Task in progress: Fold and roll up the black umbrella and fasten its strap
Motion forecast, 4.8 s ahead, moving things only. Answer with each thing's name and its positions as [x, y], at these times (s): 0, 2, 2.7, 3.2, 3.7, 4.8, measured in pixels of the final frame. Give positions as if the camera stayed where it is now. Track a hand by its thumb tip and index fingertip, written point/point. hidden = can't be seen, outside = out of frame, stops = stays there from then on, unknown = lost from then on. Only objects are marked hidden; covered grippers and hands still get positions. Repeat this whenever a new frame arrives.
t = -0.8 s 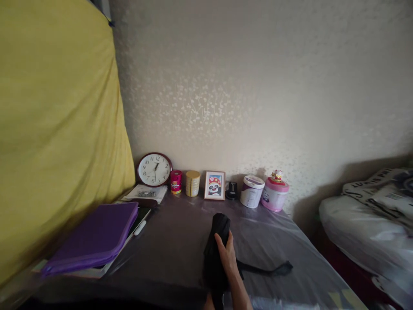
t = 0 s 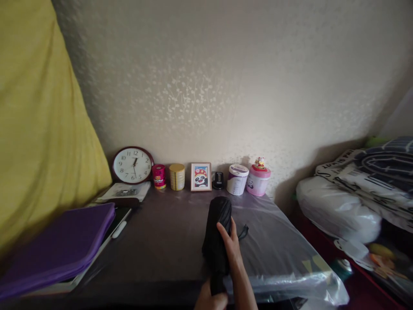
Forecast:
black folding umbrella: [217, 239] [217, 251] [215, 255] [215, 252] [212, 254] [201, 245]
right hand: [220, 224]/[229, 216] [221, 229]/[220, 225] [218, 232]/[218, 229] [213, 233]/[217, 228] [215, 232]/[214, 229] [205, 238]/[207, 227]

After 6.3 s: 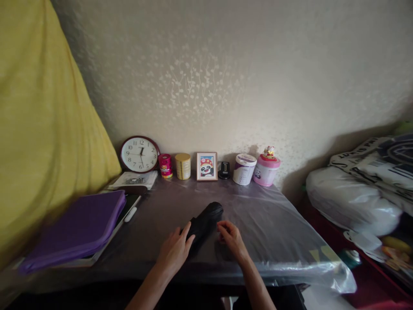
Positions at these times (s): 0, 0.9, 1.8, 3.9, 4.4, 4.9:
black folding umbrella: [199, 228] [194, 233] [199, 231] [214, 212] [207, 215] [205, 212]
left hand: [191, 235]/[190, 223] [184, 252]/[195, 230] [176, 258]/[191, 228] [196, 239]/[185, 246] [196, 238]/[192, 242] [203, 241]/[202, 234]
right hand: [218, 225]/[217, 225] [195, 218]/[193, 218] [242, 223]/[239, 228] unknown

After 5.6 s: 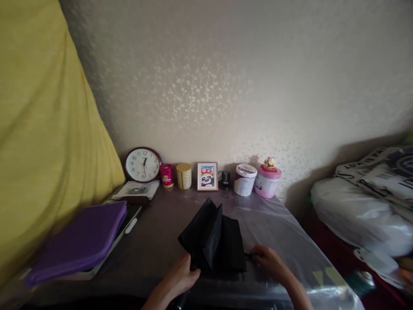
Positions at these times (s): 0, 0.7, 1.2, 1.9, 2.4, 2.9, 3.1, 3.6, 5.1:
left hand: [197, 270]/[198, 255] [199, 281]/[197, 249] [199, 287]/[201, 254] [203, 285]/[204, 247] [202, 282]/[202, 245] [202, 285]/[202, 246] [199, 286]/[205, 247] [194, 285]/[206, 247] [205, 267]/[198, 237]
right hand: [257, 257]/[251, 258] [214, 227]/[204, 214] [206, 218]/[201, 219] [209, 230]/[204, 227] [221, 242]/[213, 235] [208, 221]/[199, 220] [202, 215]/[198, 217] [198, 220]/[195, 221] [237, 219]/[238, 218]

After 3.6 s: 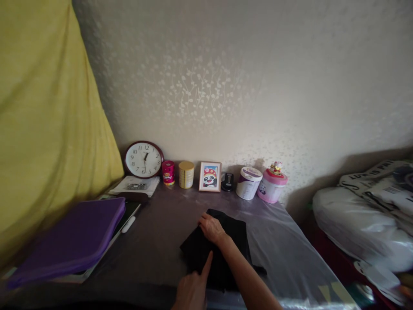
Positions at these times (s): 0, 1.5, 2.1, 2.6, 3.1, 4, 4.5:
black folding umbrella: [215, 249] [217, 242] stops
left hand: [195, 295]/[209, 254] [207, 276]/[201, 242] [207, 276]/[200, 243] [206, 271]/[201, 254] [214, 263]/[212, 246] [206, 271]/[211, 246] [203, 272]/[209, 244]
right hand: [201, 224]/[197, 224] [242, 226]/[242, 224] [213, 229]/[212, 223] [200, 235]/[202, 225] [195, 237]/[193, 244] [199, 227]/[199, 228] [227, 208]/[225, 206]

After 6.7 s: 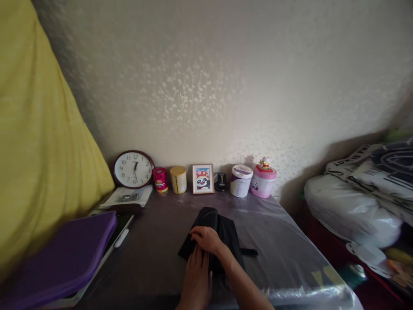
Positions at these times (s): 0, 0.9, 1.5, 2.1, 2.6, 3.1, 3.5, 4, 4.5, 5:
left hand: [205, 272]/[207, 249] [200, 273]/[204, 245] [200, 271]/[204, 244] [199, 272]/[203, 244] [200, 271]/[203, 253] [201, 272]/[202, 245] [198, 277]/[203, 249] [197, 274]/[201, 247] [198, 275]/[198, 250] [199, 272]/[196, 250]
right hand: [195, 235]/[189, 235] [208, 208]/[206, 212] [238, 231]/[235, 233] [232, 223]/[230, 223] [202, 218]/[204, 215] [200, 222]/[200, 217] [203, 232]/[199, 231] [212, 211]/[210, 205] [201, 222]/[197, 225] [231, 223]/[228, 222]

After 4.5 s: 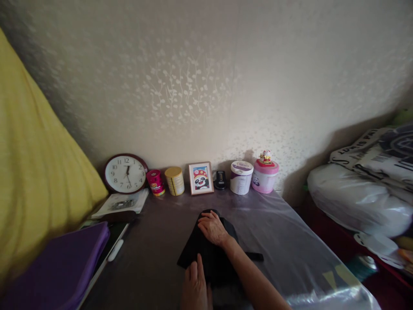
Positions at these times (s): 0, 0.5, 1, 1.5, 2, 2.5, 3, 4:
black folding umbrella: [209, 246] [210, 248] [209, 248] [207, 245] [205, 246] [202, 245] stops
left hand: [199, 285]/[199, 256] [201, 282]/[196, 257] [198, 275]/[191, 256] [195, 272]/[191, 255] [196, 274]/[190, 256] [198, 276]/[190, 259] [196, 274]/[192, 262] [196, 285]/[200, 247]
right hand: [200, 226]/[196, 229] [232, 224]/[230, 223] [229, 235]/[226, 233] [234, 230]/[232, 233] [218, 217]/[216, 216] [198, 221]/[202, 214] [195, 227]/[192, 223] [201, 214]/[197, 214]

